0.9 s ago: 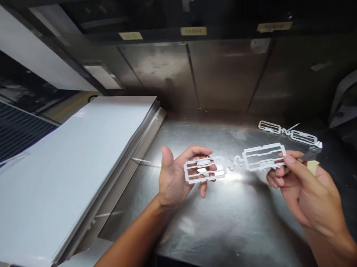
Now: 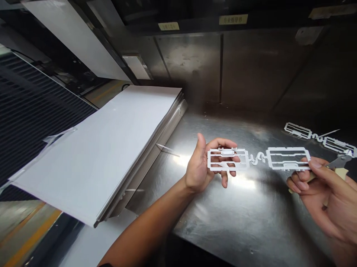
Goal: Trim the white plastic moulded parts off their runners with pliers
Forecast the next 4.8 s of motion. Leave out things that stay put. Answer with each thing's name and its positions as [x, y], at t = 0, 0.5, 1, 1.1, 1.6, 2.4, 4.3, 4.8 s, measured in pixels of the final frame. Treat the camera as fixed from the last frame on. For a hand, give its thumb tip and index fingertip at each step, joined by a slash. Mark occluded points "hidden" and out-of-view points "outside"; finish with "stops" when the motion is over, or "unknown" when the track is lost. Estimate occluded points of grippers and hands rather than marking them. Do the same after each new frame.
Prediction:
white plastic moulding with runner: [258, 159] [259, 159] [251, 161] [251, 161] [249, 161] [250, 163] [271, 166] [258, 143]
small cutting pliers: [340, 163] outside [337, 163] [338, 164] [345, 166] [345, 166] hidden [299, 177]
left hand: [202, 130]/[235, 148] [217, 132]/[228, 143] [197, 125]/[225, 143] [197, 125]/[225, 144] [197, 129]/[223, 145] [199, 131]/[224, 147] [230, 150]/[252, 168] [237, 152]/[233, 141]
right hand: [304, 161]/[311, 165] [343, 162]/[313, 165] [298, 164]/[297, 156] [299, 164]/[298, 157] [318, 165]/[308, 162] [326, 163]/[308, 165] unknown

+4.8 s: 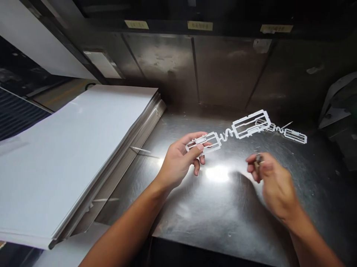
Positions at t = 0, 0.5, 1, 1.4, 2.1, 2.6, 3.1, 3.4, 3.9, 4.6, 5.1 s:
white plastic moulding with runner: [226, 135] [239, 150] [243, 153] [243, 154] [239, 158] [221, 160] [214, 150] [225, 152] [222, 148] [225, 152] [225, 152]
small cutting pliers: [259, 160] [237, 164] [238, 165] [238, 165] [223, 173] [211, 184] [249, 163] [263, 155] [241, 160] stops
left hand: [208, 145]/[206, 136] [215, 157]/[217, 146] [218, 159]/[220, 149] [218, 160]/[220, 150] [215, 153]/[215, 147] [221, 161]/[214, 170] [225, 160]/[217, 160] [217, 151]/[212, 153] [218, 149]/[209, 152] [221, 153]/[213, 155] [220, 153]/[213, 156]
right hand: [264, 159]/[249, 161] [239, 166]/[234, 178] [239, 166]/[238, 182] [238, 167]/[239, 183] [220, 179]/[228, 185] [205, 193]/[219, 193] [231, 164]/[234, 167] [245, 157]/[247, 158] [240, 163]/[246, 142] [240, 163]/[251, 141] [240, 163]/[251, 140]

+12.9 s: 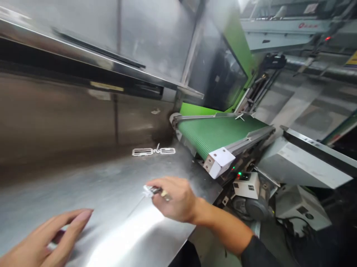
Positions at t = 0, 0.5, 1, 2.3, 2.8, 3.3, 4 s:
white plastic moulding with runner: [155, 151] [155, 151] [155, 151] [127, 198] [125, 198] [123, 203] [98, 217]
small cutting pliers: [156, 191] [341, 133] [215, 162] [155, 181] [153, 170] [151, 161] [152, 162]
right hand: [151, 192]/[145, 186] [337, 98]/[330, 104] [219, 156]/[213, 154] [135, 192]/[133, 187] unknown

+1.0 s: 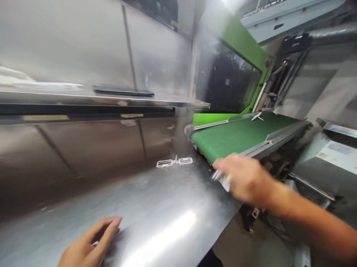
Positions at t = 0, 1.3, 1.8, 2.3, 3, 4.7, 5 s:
white plastic moulding with runner: [175, 162] [151, 208] [150, 207] [149, 212] [130, 224] [146, 209] [144, 210]
small cutting pliers: [220, 177] [166, 195] [165, 184] [165, 175] [164, 176] [165, 180] [162, 182]
left hand: [122, 221]/[120, 225] [82, 210]/[116, 215] [70, 226]/[98, 219] [67, 225]/[93, 224] [54, 217]/[81, 224] [52, 217]/[80, 226] [56, 214]/[80, 227]
right hand: [224, 170]/[217, 167] [150, 206]/[149, 201] unknown

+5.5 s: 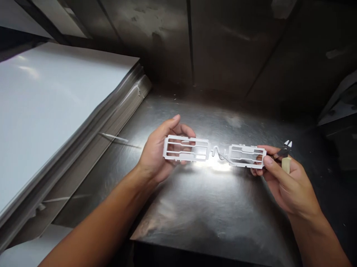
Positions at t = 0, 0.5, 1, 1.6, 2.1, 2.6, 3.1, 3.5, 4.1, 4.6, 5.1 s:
white plastic moulding with runner: [219, 154] [223, 153] [234, 152] [235, 135] [250, 155] [252, 159] [251, 159] [246, 162] [223, 144] [233, 151] [235, 145]
small cutting pliers: [284, 153] [301, 153] [314, 156] [270, 166] [242, 168] [244, 170] [243, 170] [224, 180] [223, 183] [280, 160] [255, 161]
left hand: [187, 115]/[194, 138] [189, 118]/[194, 138] [204, 126]/[214, 154] [218, 145]/[211, 135] [228, 163]/[223, 151] [228, 165]/[223, 154] [226, 165]/[222, 154] [227, 164]/[225, 152] [228, 155]/[213, 153] [223, 151]/[216, 152] [221, 147]/[211, 147]
right hand: [265, 157]/[258, 148] [290, 159]/[271, 154] [286, 151]/[280, 147] [268, 165]/[257, 151] [244, 174]/[237, 183] [242, 174]/[246, 190] [242, 174]/[246, 189] [223, 189]/[228, 190] [215, 192]/[223, 186] [258, 158]/[256, 162] [257, 163]/[255, 144]

